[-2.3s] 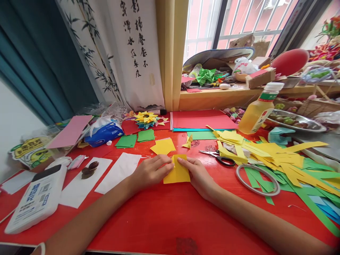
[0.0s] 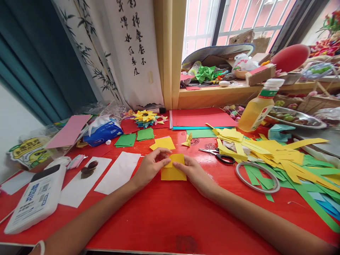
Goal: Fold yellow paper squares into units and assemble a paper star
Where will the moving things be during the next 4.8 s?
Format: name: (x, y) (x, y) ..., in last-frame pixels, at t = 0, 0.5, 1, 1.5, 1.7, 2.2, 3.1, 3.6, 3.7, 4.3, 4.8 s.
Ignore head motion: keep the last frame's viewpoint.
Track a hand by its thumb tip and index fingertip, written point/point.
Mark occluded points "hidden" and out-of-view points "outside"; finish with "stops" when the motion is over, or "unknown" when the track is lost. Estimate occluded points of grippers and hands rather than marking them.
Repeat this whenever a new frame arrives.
left hand: (170, 159)/(172, 153) (171, 160)/(172, 155) (173, 160)/(169, 165) (172, 161)/(170, 165) (171, 160)/(170, 165) (169, 157)/(171, 160) (169, 156)/(170, 164) (167, 156)/(169, 163) (168, 156)/(169, 163) (172, 159)/(172, 157) (169, 157)/(173, 157)
right hand: (174, 163)/(169, 160) (173, 163)/(169, 166) (176, 162)/(173, 166) (174, 164)/(171, 166) (174, 165)/(171, 168) (179, 159)/(172, 153) (181, 162)/(170, 161) (175, 161)/(169, 160) (175, 161)/(168, 161) (176, 159)/(172, 163) (177, 159)/(172, 163)

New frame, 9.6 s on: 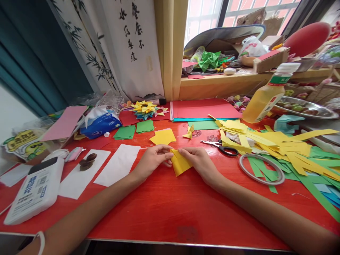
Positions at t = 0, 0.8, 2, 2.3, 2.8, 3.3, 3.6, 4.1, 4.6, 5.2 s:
yellow origami paper square: (180, 162) (176, 151) (178, 147) (176, 151) (176, 159) (174, 160) (174, 161) (175, 163) stops
left hand: (174, 153)/(175, 151) (166, 146)/(166, 150) (172, 150)/(170, 155) (170, 148)/(169, 153) (171, 149)/(175, 151) (170, 149)/(174, 151) (170, 149)/(174, 151) (171, 151)/(170, 146) (171, 152)/(169, 148) (172, 151)/(172, 151)
right hand: (181, 150)/(178, 161) (183, 145)/(177, 151) (180, 150)/(178, 156) (177, 154)/(176, 159) (184, 149)/(175, 144) (180, 151)/(171, 145) (179, 152)/(171, 146) (178, 153)/(169, 152) (177, 156)/(168, 154) (176, 158)/(168, 156)

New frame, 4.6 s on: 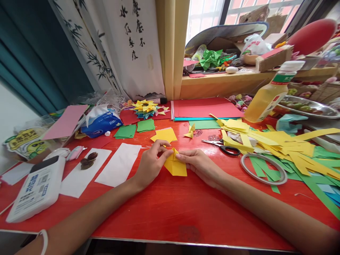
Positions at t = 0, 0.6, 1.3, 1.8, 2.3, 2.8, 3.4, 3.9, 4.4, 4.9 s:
yellow origami paper square: (175, 164) (175, 165) (174, 169) (175, 171) (173, 166) (177, 163) (178, 143) (175, 151) (176, 153) (177, 154)
left hand: (173, 152)/(171, 147) (174, 150)/(174, 150) (174, 152)/(173, 158) (174, 155)/(173, 159) (170, 148)/(169, 154) (171, 151)/(169, 156) (175, 152)/(173, 153) (171, 149)/(172, 148) (170, 149)/(173, 143) (169, 149)/(177, 145)
right hand: (179, 155)/(169, 154) (177, 158)/(169, 156) (175, 159)/(173, 167) (177, 157)/(174, 167) (176, 157)/(174, 166) (180, 151)/(177, 158) (185, 145)/(179, 146) (185, 147)/(177, 147) (185, 147)/(177, 143) (185, 146)/(178, 141)

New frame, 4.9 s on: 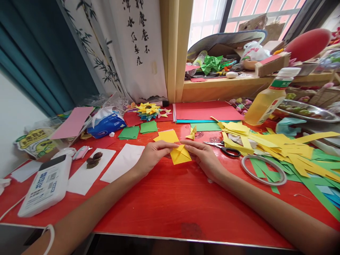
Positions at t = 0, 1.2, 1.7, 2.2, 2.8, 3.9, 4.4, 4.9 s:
left hand: (172, 149)/(179, 145) (173, 149)/(176, 144) (173, 147)/(173, 146) (176, 150)/(177, 147) (172, 147)/(176, 149) (174, 148)/(172, 147) (177, 152)/(176, 153) (177, 152)/(174, 155)
right hand: (187, 146)/(181, 141) (183, 149)/(178, 149) (185, 147)/(177, 144) (186, 148)/(177, 147) (187, 150)/(182, 150) (181, 151)/(179, 156) (181, 155)/(180, 160) (187, 146)/(185, 154)

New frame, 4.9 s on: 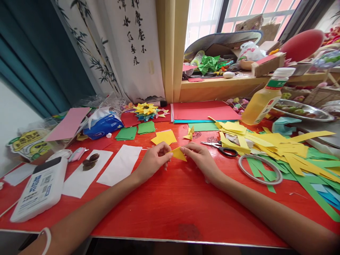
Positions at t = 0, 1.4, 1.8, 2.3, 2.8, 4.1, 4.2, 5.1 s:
yellow origami paper square: (178, 154) (177, 149) (176, 150) (177, 150) (176, 149) (174, 156) (175, 155) (171, 150)
left hand: (174, 153)/(172, 155) (172, 150)/(174, 149) (170, 151)/(176, 151) (174, 155)/(180, 155) (172, 152)/(172, 147) (172, 151)/(175, 150) (175, 155)/(179, 145) (173, 152)/(176, 147)
right hand: (184, 147)/(182, 155) (184, 148)/(181, 146) (183, 149)/(180, 148) (182, 150)/(182, 150) (179, 151)/(178, 149) (178, 156)/(177, 162) (179, 154)/(178, 161) (182, 148)/(177, 151)

